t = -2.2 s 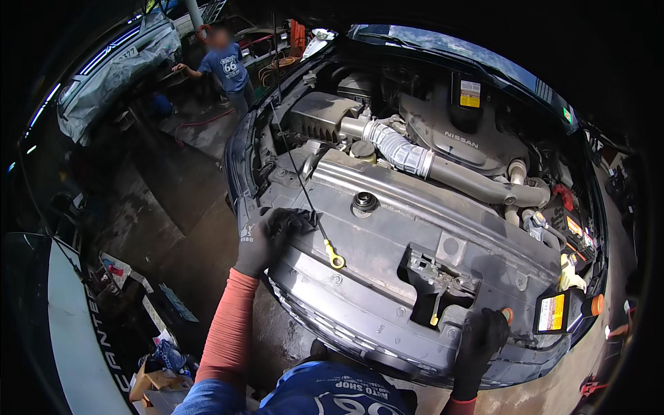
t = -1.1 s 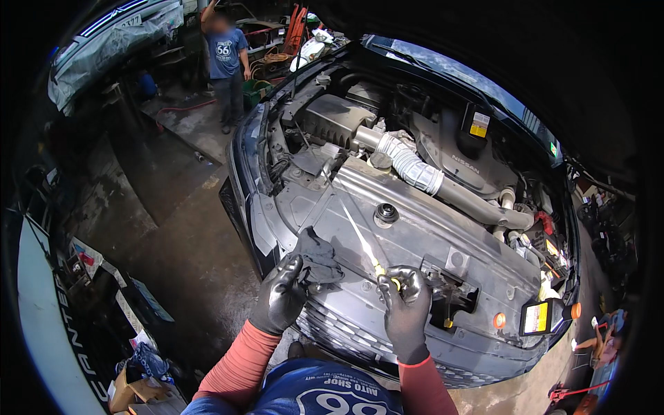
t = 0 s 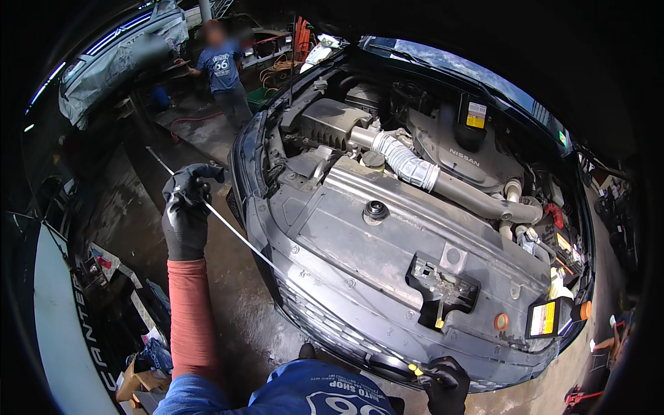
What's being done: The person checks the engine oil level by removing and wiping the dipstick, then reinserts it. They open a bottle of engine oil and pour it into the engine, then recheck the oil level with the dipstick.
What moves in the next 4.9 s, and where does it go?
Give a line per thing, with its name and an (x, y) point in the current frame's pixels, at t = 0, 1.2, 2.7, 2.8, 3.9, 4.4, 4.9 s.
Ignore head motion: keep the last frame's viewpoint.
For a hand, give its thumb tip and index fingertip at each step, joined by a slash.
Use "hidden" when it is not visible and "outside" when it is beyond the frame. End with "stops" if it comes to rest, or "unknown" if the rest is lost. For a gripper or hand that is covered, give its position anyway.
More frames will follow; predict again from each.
oil dipstick with yellow handle: (275, 267) (398, 287) (388, 276) (385, 275) (403, 283) (406, 288) (415, 268)
dark cloth rag: (199, 178) (235, 189) (327, 234) (327, 234) (330, 230) (318, 225) (287, 200)
left hand: (183, 177)/(203, 170) (224, 181)/(227, 177) (313, 228)/(312, 219) (314, 228)/(313, 220) (320, 229)/(317, 216) (296, 222)/(303, 211) (257, 202)/(257, 193)
right hand: (424, 378)/(425, 369) (500, 351)/(500, 344) (481, 341)/(494, 332) (481, 340)/(494, 331) (476, 330)/(484, 322) (449, 316)/(454, 310) (456, 311)/(463, 299)

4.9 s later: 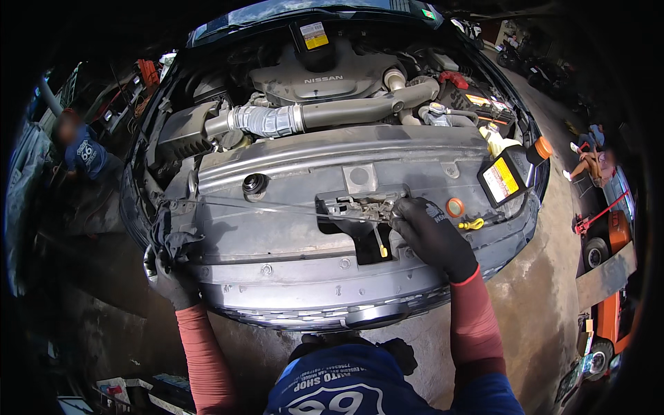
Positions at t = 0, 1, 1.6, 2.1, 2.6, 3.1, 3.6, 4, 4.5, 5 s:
oil dipstick with yellow handle: (320, 215) (151, 220) (120, 244) (126, 268) (118, 262) (98, 239) (140, 194) (193, 153) (173, 191) (211, 184)
dark cloth rag: (176, 232) (202, 234) stops
left hand: (157, 252)/(154, 243) (177, 252)/(184, 242) (113, 241)/(121, 243) (145, 276)/(153, 278) (97, 250)/(108, 251) (81, 232)/(85, 232) (76, 231)/(87, 222) (101, 189)/(84, 168) (132, 152)/(131, 150) (121, 136)/(105, 114)
right hand: (397, 228)/(397, 212) (200, 248)/(196, 237) (215, 282)/(218, 253) (191, 298)/(187, 277) (204, 298)/(202, 282) (196, 267)/(199, 274) unknown

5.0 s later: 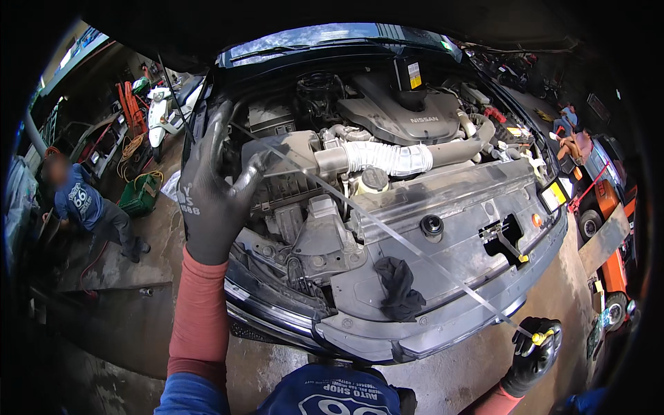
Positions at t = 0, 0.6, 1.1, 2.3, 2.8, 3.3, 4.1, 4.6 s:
oil dipstick with yellow handle: (386, 229) (430, 272) (465, 177) hidden (450, 150) (443, 140) (402, 132) (412, 138)
left hand: (255, 158)/(224, 110) (271, 167)/(286, 141) (300, 112)/(286, 97) (339, 93)/(334, 91) (337, 108)/(332, 107) (336, 100)/(335, 97) (343, 103)/(343, 103) (334, 118)/(330, 118)
right hand: (550, 336)/(537, 336) (544, 329)/(528, 331) (575, 298)/(563, 297) unknown

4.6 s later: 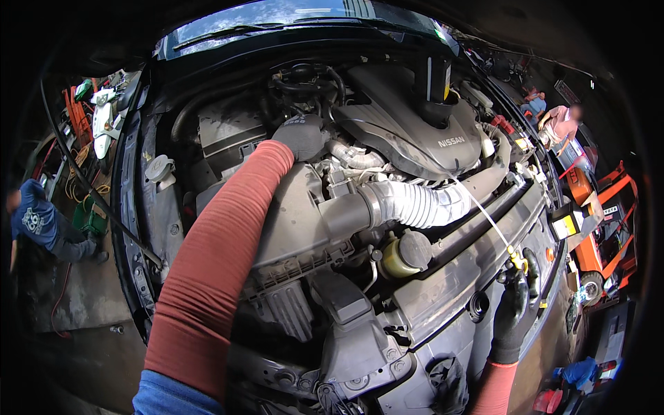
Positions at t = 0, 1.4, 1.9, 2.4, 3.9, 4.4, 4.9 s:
oil dipstick with yellow handle: (456, 183) (469, 113) (334, 36) (326, 74) hidden hidden hidden
left hand: (331, 134)/(320, 130) (334, 143)/(320, 141) (326, 114)/(321, 117) (322, 129)/(316, 128) (300, 155)/(297, 155) (302, 160)/(303, 158) (312, 168)/(309, 163)
right hand: (524, 279)/(523, 257) (562, 217)/(557, 188) outside (309, 82)/(321, 62) (487, 370)/(499, 357) stops

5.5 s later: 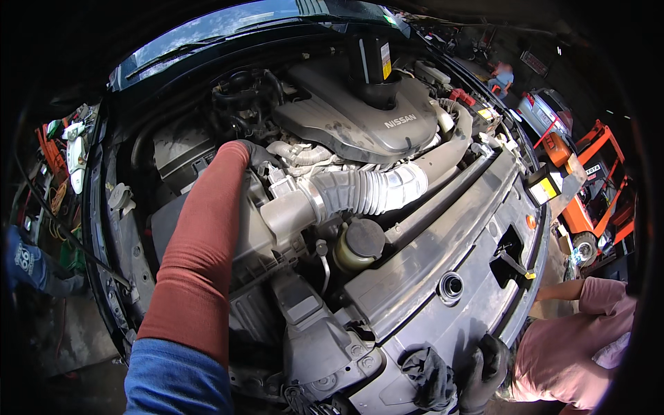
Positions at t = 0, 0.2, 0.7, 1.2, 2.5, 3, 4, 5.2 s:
left hand: (269, 172)/(281, 170) (272, 171)/(279, 171) (262, 149)/(251, 147) outside outside/(224, 413) outside outside/(227, 411) outside
right hand: (478, 353)/(487, 340) (477, 354)/(485, 341) (473, 349)/(483, 337) (473, 342)/(477, 328) (239, 155)/(254, 149) (259, 175)/(265, 166) (269, 168)/(276, 163) unknown

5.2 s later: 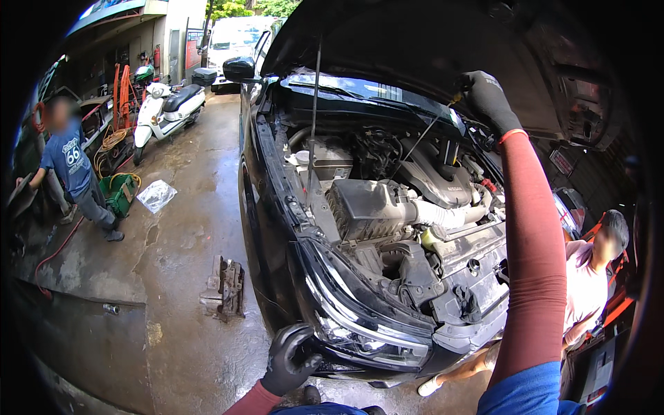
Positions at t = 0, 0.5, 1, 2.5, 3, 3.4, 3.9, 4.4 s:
oil dipstick with yellow handle: (420, 140) (407, 162) (385, 198) (271, 361) (258, 365) stops
left hand: (321, 356)/(311, 331) (294, 370)/(290, 356) (250, 401)/(294, 349) (243, 363)/(252, 360) (224, 363)/(233, 362) (221, 362)/(225, 359) stops

